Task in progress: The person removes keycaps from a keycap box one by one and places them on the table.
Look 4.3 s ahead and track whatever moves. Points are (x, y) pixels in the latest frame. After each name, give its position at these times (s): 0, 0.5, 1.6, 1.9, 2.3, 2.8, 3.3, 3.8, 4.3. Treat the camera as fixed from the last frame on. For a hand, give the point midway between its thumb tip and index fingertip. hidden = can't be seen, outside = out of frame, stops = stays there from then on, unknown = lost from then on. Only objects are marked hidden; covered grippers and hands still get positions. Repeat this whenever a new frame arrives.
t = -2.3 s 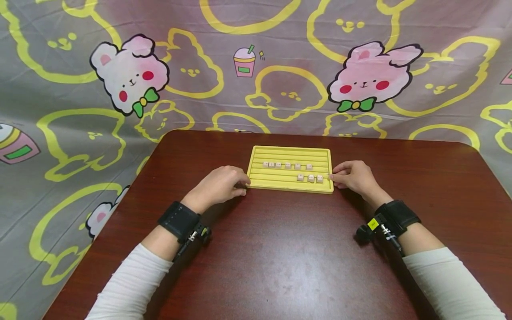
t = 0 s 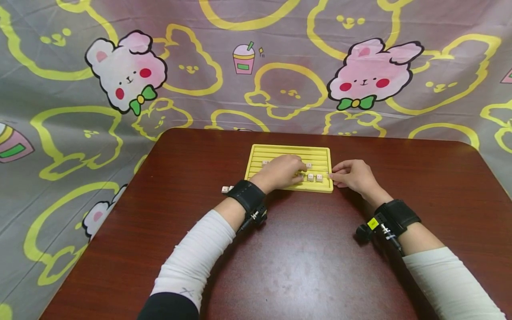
small beige keycap: (302, 177) (302, 176) hidden hidden hidden (282, 173) (275, 175) (267, 177) hidden
left hand: (290, 176) (290, 177) (284, 175) (281, 175) (280, 175) (272, 177) (264, 180) (258, 182) (254, 185)

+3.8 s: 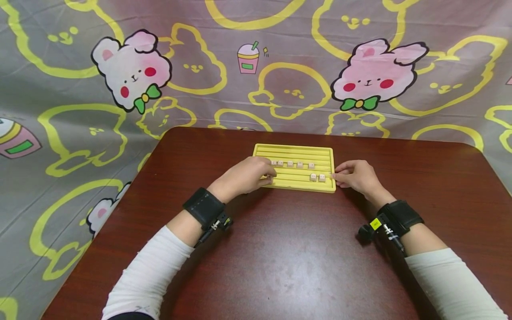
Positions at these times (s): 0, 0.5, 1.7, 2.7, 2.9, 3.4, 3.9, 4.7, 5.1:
small beige keycap: (270, 177) hidden hidden hidden hidden (253, 189) stops
left hand: (261, 181) (257, 184) (251, 191) (249, 192) (249, 192) (247, 191) (246, 192) (245, 192) (249, 187)

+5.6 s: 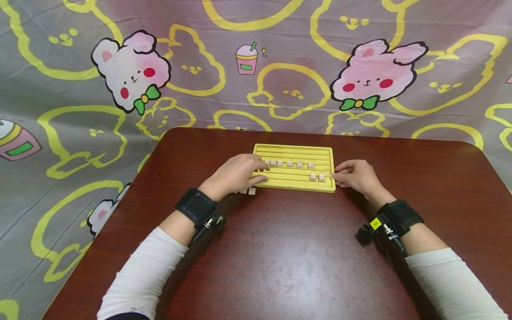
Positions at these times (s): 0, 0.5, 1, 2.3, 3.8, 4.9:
small beige keycap: (313, 177) (313, 177) (313, 177) (313, 175) (314, 177) (291, 175)
left hand: (258, 175) (277, 171) (294, 171) (302, 177) (300, 177) (282, 176)

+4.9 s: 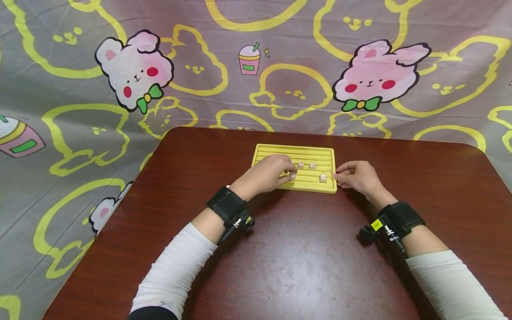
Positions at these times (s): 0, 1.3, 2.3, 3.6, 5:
small beige keycap: (293, 175) (270, 184) (266, 189) stops
left hand: (283, 176) (261, 186) (257, 191) (254, 192) (254, 192)

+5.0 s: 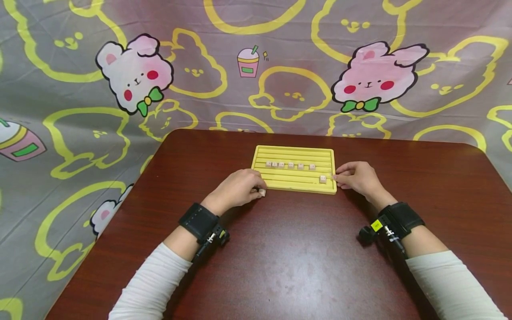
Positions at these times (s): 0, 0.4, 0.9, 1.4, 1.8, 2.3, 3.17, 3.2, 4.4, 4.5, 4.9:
left hand: (253, 194) (255, 188) (268, 178) (291, 174) (303, 174) (311, 177) (313, 177) (313, 177) (309, 177) stops

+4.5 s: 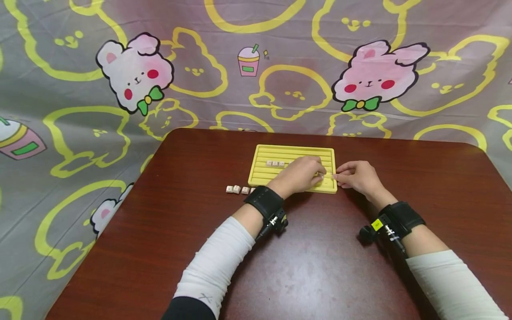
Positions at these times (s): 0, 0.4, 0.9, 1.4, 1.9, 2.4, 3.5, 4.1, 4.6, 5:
small beige keycap: (320, 174) (316, 175) (310, 179) (297, 176) (289, 177) (282, 180) (276, 187) (274, 190) stops
left hand: (310, 176) (307, 176) (300, 180) (287, 179) (280, 179) (273, 181) (267, 190) (265, 192) stops

